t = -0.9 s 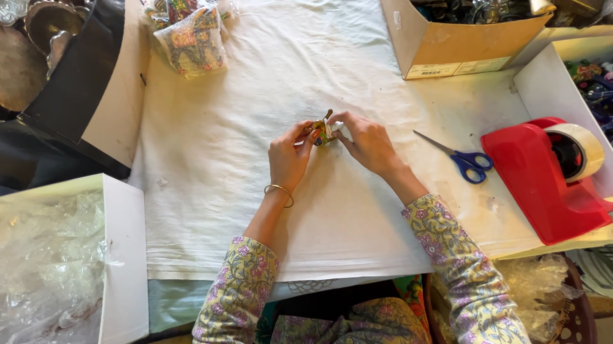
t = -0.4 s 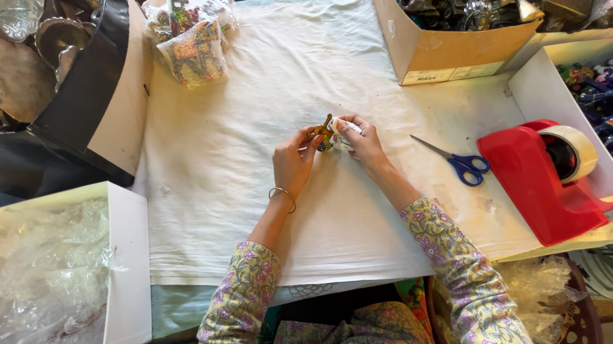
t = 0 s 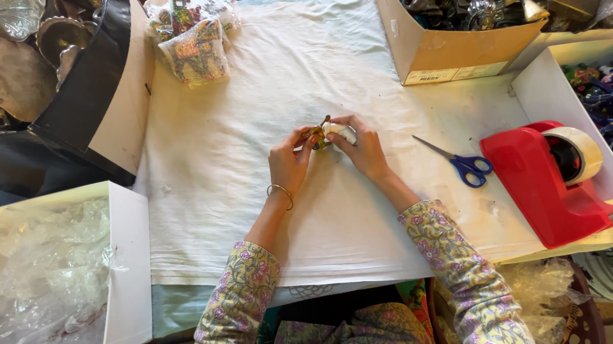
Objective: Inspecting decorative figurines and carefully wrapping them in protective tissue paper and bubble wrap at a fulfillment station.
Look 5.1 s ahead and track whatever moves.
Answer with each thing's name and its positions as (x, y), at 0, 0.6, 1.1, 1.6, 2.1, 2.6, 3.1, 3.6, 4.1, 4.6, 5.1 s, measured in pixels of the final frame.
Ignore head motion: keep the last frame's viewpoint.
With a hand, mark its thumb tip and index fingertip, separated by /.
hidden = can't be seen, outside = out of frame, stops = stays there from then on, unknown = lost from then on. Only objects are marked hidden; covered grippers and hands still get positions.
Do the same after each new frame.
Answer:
painted golden camel figurine: (321, 137) (322, 136) (327, 138) (318, 145) (321, 145) (321, 145) (321, 144) (321, 144) (317, 139) (320, 144) (300, 114)
small white wiping cloth: (342, 133) (345, 127) (346, 131) (359, 130) (351, 134) (349, 137) (346, 139) (345, 133) (349, 133) (340, 131) (352, 133)
left hand: (311, 137)/(310, 126) (318, 140)/(320, 127) (324, 142)/(327, 130) (307, 129)/(311, 121) (315, 134)/(315, 122) (315, 135)/(315, 122) (318, 137)/(318, 123) (315, 135)/(315, 122) (315, 133)/(312, 112) (310, 132)/(310, 124) (286, 120)/(283, 114)
right hand: (333, 130)/(335, 121) (337, 126)/(337, 112) (339, 120)/(336, 122) (350, 116)/(346, 111) (332, 133)/(337, 124) (333, 135)/(334, 125) (334, 136)/(336, 127) (341, 126)/(334, 114) (348, 119)/(342, 118) (331, 129)/(335, 123) (360, 108)/(347, 115)

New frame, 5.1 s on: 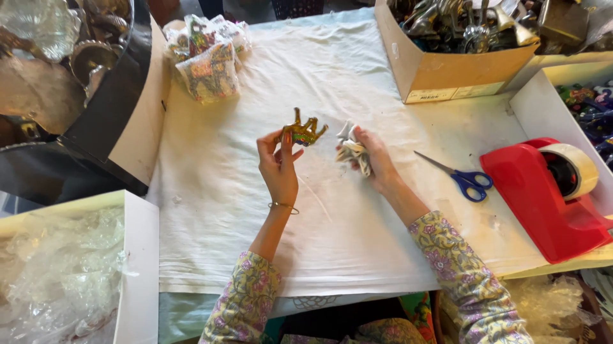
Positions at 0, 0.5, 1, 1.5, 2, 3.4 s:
painted golden camel figurine: (304, 132) (336, 156) (333, 147) (349, 151) (337, 154) (339, 156)
left hand: (290, 138)/(287, 132) (331, 153)/(326, 137) (333, 155)/(325, 135) (345, 161)/(332, 135) (339, 164)/(335, 158) (340, 168)/(335, 141)
right hand: (360, 126)/(348, 133) (340, 144)/(336, 140) (339, 148)/(352, 151) (357, 131)/(346, 138) (348, 140)/(356, 152) (346, 143)/(335, 143)

